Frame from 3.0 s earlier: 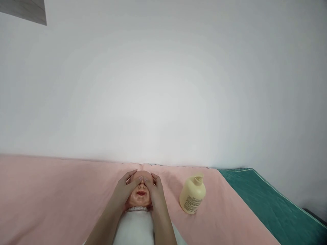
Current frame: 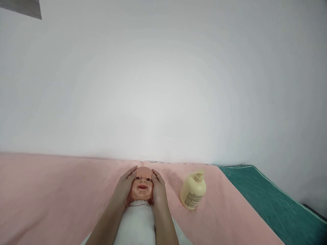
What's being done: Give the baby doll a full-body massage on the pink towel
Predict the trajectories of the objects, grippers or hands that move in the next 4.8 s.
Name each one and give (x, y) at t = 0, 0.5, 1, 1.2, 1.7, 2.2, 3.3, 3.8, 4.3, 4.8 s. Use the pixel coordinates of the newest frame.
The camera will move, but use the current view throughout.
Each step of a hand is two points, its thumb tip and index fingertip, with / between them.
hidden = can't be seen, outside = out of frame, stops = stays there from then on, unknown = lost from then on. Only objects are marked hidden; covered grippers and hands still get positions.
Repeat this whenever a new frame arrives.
left hand: (137, 170)/(137, 167) (139, 168)/(138, 167) (141, 172)/(138, 167) (140, 170)/(138, 167) (137, 170)/(138, 167) (143, 172)/(139, 167) (143, 171)/(138, 168) (139, 169)/(138, 167) (135, 168)/(137, 167) (137, 177)/(134, 172)

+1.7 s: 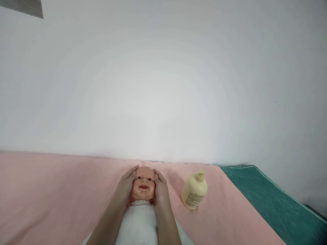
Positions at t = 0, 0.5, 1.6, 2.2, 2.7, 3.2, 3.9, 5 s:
baby doll in white outfit: (139, 215) (140, 216) (140, 216) (140, 215) (140, 214) (141, 219) (142, 208) (140, 217)
left hand: (138, 170)/(139, 167) (144, 171)/(140, 167) (144, 170)/(139, 167) (140, 169)/(139, 166) (136, 168)/(138, 166) (138, 177)/(135, 171) (136, 192)/(131, 177) (138, 195)/(131, 178)

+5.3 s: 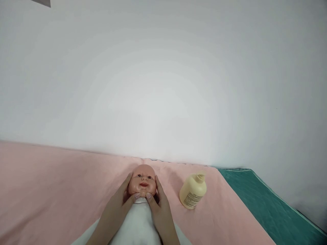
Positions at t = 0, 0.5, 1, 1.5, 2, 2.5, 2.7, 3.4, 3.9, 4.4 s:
right hand: (149, 190)/(156, 175) (157, 185)/(156, 176) (147, 191)/(156, 175) (155, 185)/(156, 176) (146, 192)/(156, 176) (151, 188)/(156, 176) (154, 186)/(156, 176) (147, 191)/(156, 175) (152, 187)/(156, 175) (149, 188)/(156, 175)

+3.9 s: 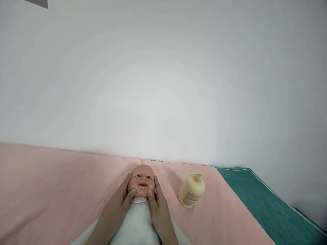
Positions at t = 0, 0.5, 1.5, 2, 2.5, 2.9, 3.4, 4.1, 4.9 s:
baby doll in white outfit: (138, 214) (138, 215) (138, 215) (137, 215) (138, 215) (137, 215) (135, 216) (132, 229) (132, 229)
left hand: (132, 186)/(128, 174) (134, 187)/(129, 174) (129, 186)/(129, 174) (136, 190)/(129, 174) (133, 188)/(129, 174) (131, 186)/(129, 173) (127, 181)/(129, 173) (201, 166)/(195, 181) (199, 172)/(200, 183)
right hand: (151, 187)/(155, 175) (148, 188)/(155, 175) (154, 186)/(156, 175) (145, 192)/(155, 176) (150, 190)/(156, 175) (154, 186)/(155, 176) (156, 186)/(155, 176) (204, 192)/(206, 173) (201, 188)/(200, 173)

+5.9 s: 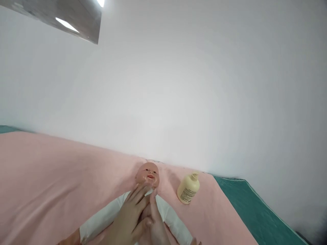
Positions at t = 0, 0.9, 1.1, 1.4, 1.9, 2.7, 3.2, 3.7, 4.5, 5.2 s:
baby doll in white outfit: (139, 212) (138, 223) (137, 221) (137, 221) (138, 220) (138, 222) stops
left hand: (151, 215)/(155, 192) (148, 207)/(151, 214) (160, 243)/(165, 244) (157, 244)/(166, 216) (133, 212)/(139, 195) (127, 203)/(134, 192) outside (129, 207)/(136, 193) (119, 208)/(131, 195) outside/(158, 243)
right hand: (156, 190)/(135, 184) outside/(149, 195) outside/(157, 198) outside/(163, 195) outside/(147, 208) outside/(155, 196) outside/(157, 199) outside/(157, 199) outside/(149, 195) outside/(157, 199)

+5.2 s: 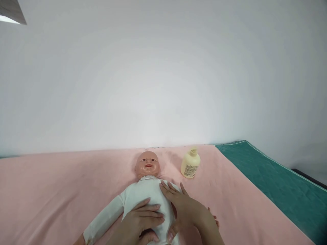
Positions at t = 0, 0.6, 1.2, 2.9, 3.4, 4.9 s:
baby doll in white outfit: (148, 206) (149, 206) (148, 206) (149, 215) (144, 230) (148, 218)
left hand: (161, 239)/(168, 222) (146, 218)/(142, 185) (129, 244)/(132, 194) unknown
right hand: (168, 242)/(161, 182) (168, 241)/(161, 183) outside/(124, 220) (212, 223)/(212, 200) (190, 227)/(188, 205) (208, 208)/(208, 196)

